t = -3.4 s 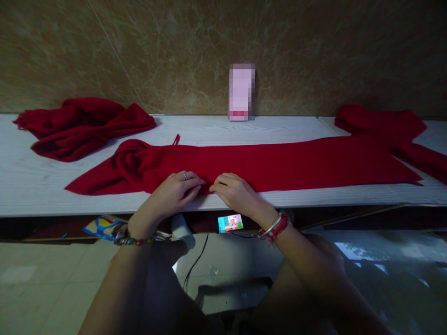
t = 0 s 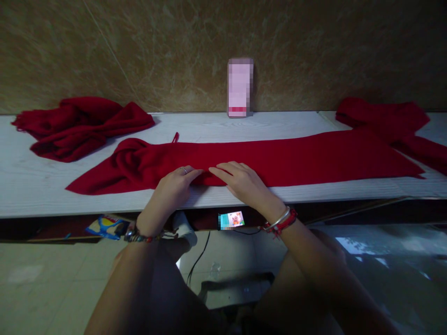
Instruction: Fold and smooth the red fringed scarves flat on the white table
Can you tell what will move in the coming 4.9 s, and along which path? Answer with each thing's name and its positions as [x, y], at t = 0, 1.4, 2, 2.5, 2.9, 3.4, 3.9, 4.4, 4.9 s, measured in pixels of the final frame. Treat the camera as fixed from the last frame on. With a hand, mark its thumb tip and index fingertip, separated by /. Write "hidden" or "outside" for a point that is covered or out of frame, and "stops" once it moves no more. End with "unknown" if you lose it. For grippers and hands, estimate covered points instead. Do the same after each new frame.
left hand: [185, 181]/[202, 171] [194, 184]/[207, 184] [208, 178]/[211, 173] [217, 165]/[216, 156] [204, 154]/[204, 147] [203, 160]/[199, 155] [216, 164]/[216, 153] [209, 157]/[202, 148] [207, 159]/[202, 149]
right hand: [225, 179]/[207, 171] [222, 186]/[219, 191] [230, 190]/[217, 192] [230, 189]/[216, 193] [229, 189]/[216, 193] [229, 188]/[215, 193] [229, 189]/[216, 194] [232, 168]/[220, 167] [231, 180]/[225, 165]

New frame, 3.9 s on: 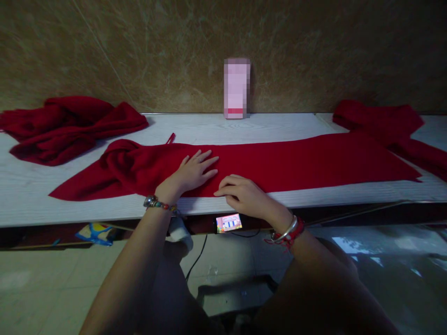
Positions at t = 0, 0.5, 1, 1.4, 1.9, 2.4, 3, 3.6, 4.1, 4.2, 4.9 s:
left hand: [212, 167]/[213, 155] [205, 160]/[197, 150] [203, 162]/[197, 152] [203, 164]/[201, 152] [233, 191]/[229, 166] [221, 168]/[213, 153] [221, 161]/[216, 148] [217, 158]/[209, 149] unknown
right hand: [226, 194]/[212, 199] [229, 172]/[216, 171] [228, 184]/[222, 168] [273, 177]/[267, 164] [253, 187]/[248, 169] [231, 176]/[229, 160] [235, 179]/[233, 164] [230, 175]/[230, 158] [243, 158]/[240, 147] [266, 153]/[264, 144] [229, 174]/[225, 158]

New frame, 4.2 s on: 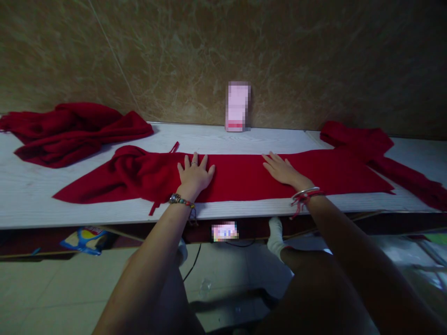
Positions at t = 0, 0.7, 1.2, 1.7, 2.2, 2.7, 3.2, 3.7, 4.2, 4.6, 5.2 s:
right hand: [263, 164]/[261, 156] [229, 182]/[226, 167] [287, 173]/[284, 163] [267, 177]/[262, 165] [254, 174]/[252, 161] [289, 161]/[287, 153] [270, 194]/[261, 183] [295, 200]/[273, 193] [287, 198]/[273, 192] [284, 196]/[267, 191] [275, 196]/[264, 192]

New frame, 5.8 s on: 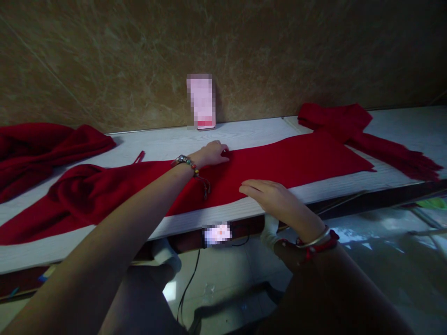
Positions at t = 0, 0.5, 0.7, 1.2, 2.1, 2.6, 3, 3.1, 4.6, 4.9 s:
red fringed scarf: [218, 180] [218, 179] [218, 178] [219, 178] [220, 176] [237, 166] [282, 175] [285, 175] [203, 184] [205, 187]
left hand: [227, 160]/[228, 153] [226, 160]/[226, 153] [227, 159]/[226, 152] [228, 154]/[228, 153] [231, 148]/[234, 145] [268, 109]/[274, 106] [326, 113]/[331, 111] [325, 123]/[330, 122] [237, 132]/[239, 136] [237, 144]/[239, 146]
right hand: [253, 193]/[236, 191] [250, 191]/[238, 193] [248, 190]/[236, 190] [247, 188]/[243, 192] [250, 187]/[245, 190] [319, 145]/[303, 148] [392, 147]/[378, 149] [386, 158]/[372, 159] [275, 180]/[261, 176] [270, 186]/[257, 180]

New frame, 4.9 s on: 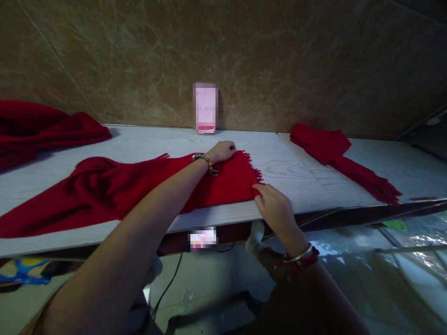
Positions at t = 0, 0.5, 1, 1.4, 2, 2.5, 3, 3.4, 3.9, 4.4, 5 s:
red fringed scarf: [197, 189] [196, 190] [195, 189] [194, 189] [193, 186] [192, 186] [193, 187] [189, 191] [179, 184] stops
left hand: [234, 151]/[235, 153] [231, 152]/[230, 152] [229, 154]/[229, 151] [229, 156]/[230, 153] [221, 148]/[221, 146] [214, 149]/[211, 148] [213, 148]/[208, 149] [216, 148]/[212, 139] [218, 163]/[218, 154] [219, 163]/[217, 153] [208, 174]/[202, 161]
right hand: [260, 195]/[250, 187] [262, 193]/[248, 182] [264, 192]/[248, 182] [260, 193]/[247, 185] [260, 186]/[252, 182] [260, 188]/[252, 185] [263, 191]/[252, 187] [265, 179]/[256, 176] [228, 162]/[224, 153] [243, 163]/[241, 149] [232, 178]/[229, 166]

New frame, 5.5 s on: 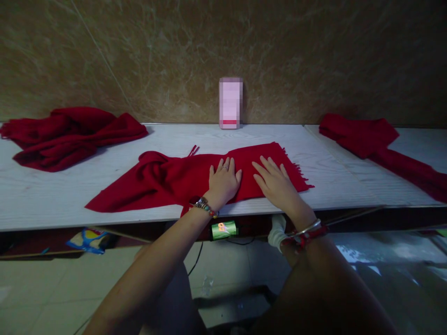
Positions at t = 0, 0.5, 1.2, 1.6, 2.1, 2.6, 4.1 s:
left hand: [240, 170]/[232, 159] [235, 175]/[230, 163] [235, 180]/[233, 167] [243, 183]/[241, 170] unknown
right hand: [256, 175]/[251, 163] [260, 172]/[256, 161] [250, 177]/[245, 166] [261, 174]/[257, 163] [256, 169]/[250, 158] [275, 163]/[272, 155] [260, 169]/[257, 159]

